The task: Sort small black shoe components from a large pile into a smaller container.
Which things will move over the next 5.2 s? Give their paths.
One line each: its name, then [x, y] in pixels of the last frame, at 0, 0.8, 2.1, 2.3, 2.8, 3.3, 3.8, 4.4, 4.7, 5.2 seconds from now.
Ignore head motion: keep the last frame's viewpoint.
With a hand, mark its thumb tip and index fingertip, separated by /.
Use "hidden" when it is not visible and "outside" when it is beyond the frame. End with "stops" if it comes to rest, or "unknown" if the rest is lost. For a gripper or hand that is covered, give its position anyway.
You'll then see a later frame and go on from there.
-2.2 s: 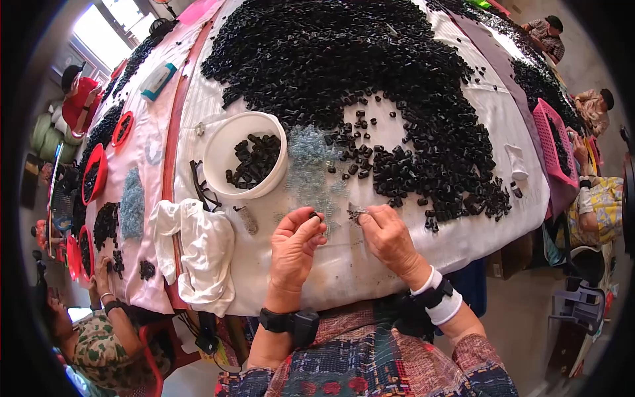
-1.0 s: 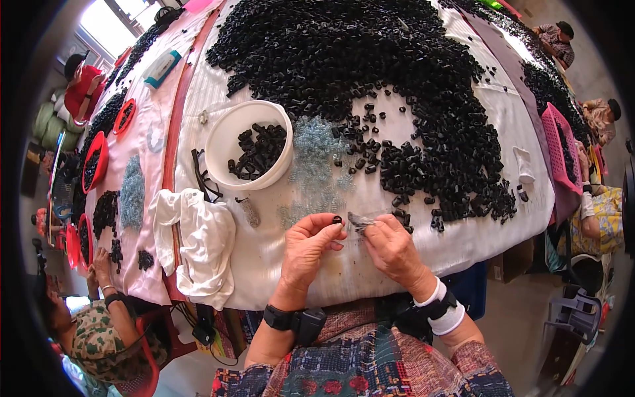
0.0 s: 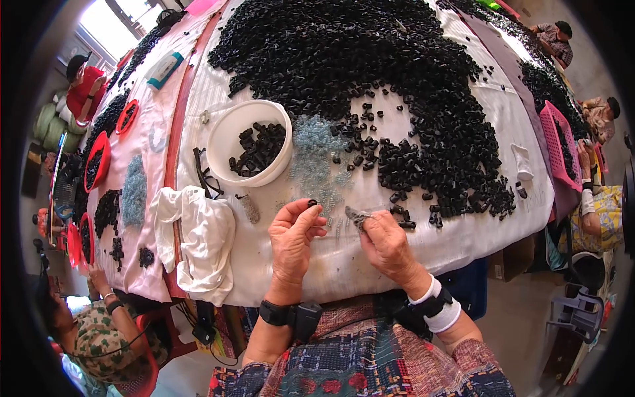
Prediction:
small black plastic cap: [312, 202] [347, 219] [364, 231] [363, 230] [363, 230] [364, 230] stops
left hand: [312, 210]/[310, 202] [344, 225]/[343, 217] [362, 237]/[363, 230] [360, 235]/[360, 229] unknown
right hand: [365, 234]/[362, 223] [370, 222]/[375, 199] [405, 216]/[407, 205] [401, 218]/[400, 207] [396, 214]/[395, 204] [395, 213]/[393, 203] [385, 225]/[387, 213] [378, 231]/[381, 223] stops

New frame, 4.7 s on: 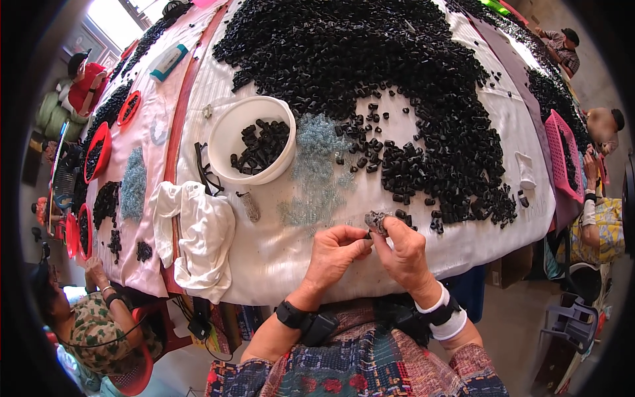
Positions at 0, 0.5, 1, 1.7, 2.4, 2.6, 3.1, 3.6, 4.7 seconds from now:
left hand: [367, 242]/[367, 235] [368, 241]/[367, 235] [367, 239]/[367, 235] [361, 231]/[364, 230] [362, 234]/[362, 234] [362, 234]/[361, 234] [362, 237]/[363, 238] [262, 156]/[275, 157] [344, 233]/[350, 235]
right hand: [379, 235]/[381, 226] [381, 237]/[381, 226] [380, 239]/[378, 231] [361, 246]/[371, 227] [363, 243]/[374, 235] [362, 243]/[373, 237] [363, 242]/[373, 236] [406, 219]/[411, 207] [383, 229]/[385, 218]

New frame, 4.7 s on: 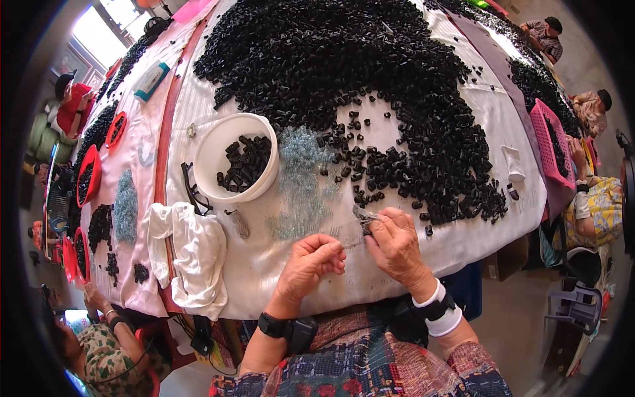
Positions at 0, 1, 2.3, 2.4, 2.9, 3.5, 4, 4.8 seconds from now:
small black plastic cap: hidden [310, 226] [352, 237] [350, 236] [340, 239] stops
left hand: [334, 243]/[340, 244] [298, 228]/[301, 220] [346, 243]/[347, 234] [346, 243]/[347, 234] [337, 245]/[336, 236] stops
right hand: [373, 236]/[373, 225] [350, 234]/[342, 221] [370, 236]/[366, 227] [372, 234]/[368, 226] [394, 227]/[394, 217] [391, 240]/[396, 233] [407, 222]/[407, 209] [396, 213]/[394, 202]

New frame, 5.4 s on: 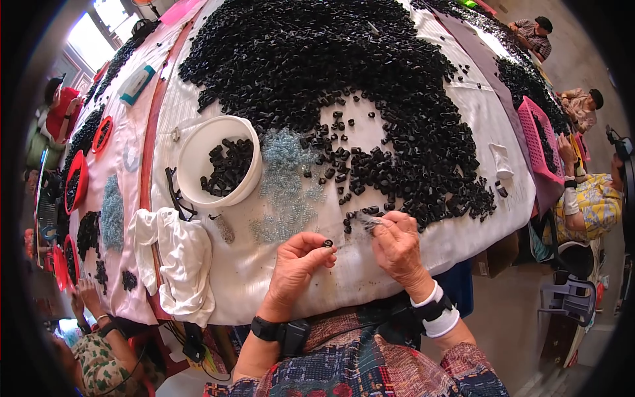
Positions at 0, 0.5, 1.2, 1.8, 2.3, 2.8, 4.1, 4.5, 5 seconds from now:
small black plastic cap: [328, 243] [327, 243] [329, 243] [345, 247] [344, 247] [347, 246] hidden hidden hidden
left hand: [326, 249]/[325, 242] [324, 251]/[323, 241] [328, 248]/[327, 241] [344, 251]/[343, 244] [345, 251]/[344, 245] [346, 251]/[345, 246] [342, 244]/[344, 244] [338, 246]/[340, 247] [339, 248]/[340, 247]
right hand: [377, 235]/[373, 228] [355, 239]/[350, 228] [354, 235]/[348, 225] [355, 240]/[357, 232] [355, 243]/[357, 238] [361, 248]/[359, 241] [344, 253]/[352, 242] stops

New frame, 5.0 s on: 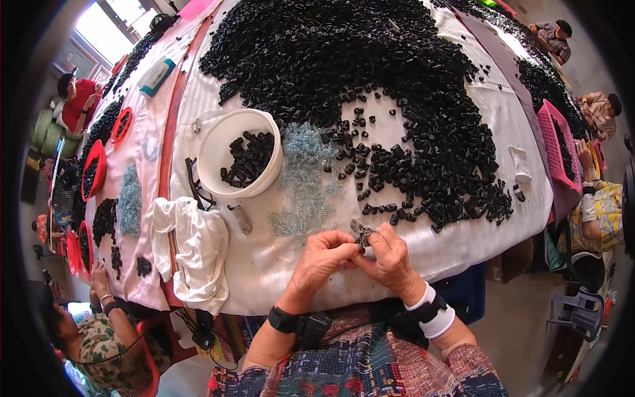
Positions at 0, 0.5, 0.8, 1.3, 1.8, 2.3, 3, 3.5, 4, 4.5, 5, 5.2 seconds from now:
small black plastic cap: hidden hidden hidden hidden [368, 234] [320, 229] [328, 235] [356, 236] stops
left hand: [356, 243]/[357, 243] [355, 245]/[355, 244] [344, 239]/[346, 238] [238, 162]/[253, 164] [347, 227]/[352, 226] [316, 234]/[317, 221] [323, 239]/[325, 230] [354, 242]/[355, 233] [356, 243]/[356, 234] stops
right hand: [355, 251]/[369, 239] [356, 251]/[364, 240] [366, 243]/[374, 232] [400, 220]/[405, 208] [375, 240]/[380, 228] [383, 221]/[381, 212] [361, 232]/[356, 217] [362, 235]/[366, 211] [368, 238]/[372, 223] [372, 239]/[375, 231] [375, 243]/[370, 231] [396, 230]/[393, 217]

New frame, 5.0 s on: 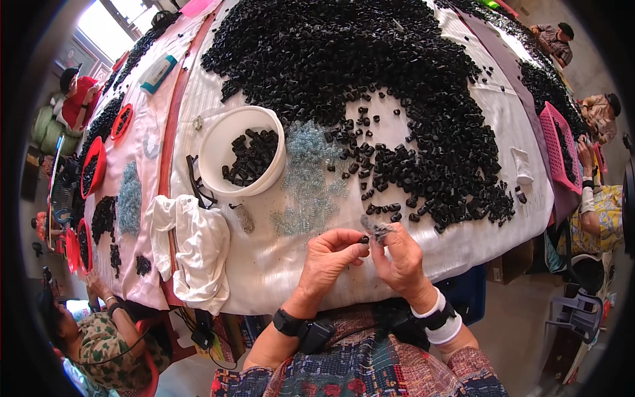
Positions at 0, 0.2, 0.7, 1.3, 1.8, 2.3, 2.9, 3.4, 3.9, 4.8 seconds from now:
right hand: [378, 243]/[374, 231] [399, 231]/[397, 217] [395, 217]/[391, 206] [381, 233]/[387, 217] [375, 237]/[378, 225] [376, 238]/[380, 233] [376, 237]/[381, 229] [376, 240]/[381, 229] [361, 253]/[370, 234] [365, 250]/[376, 240]

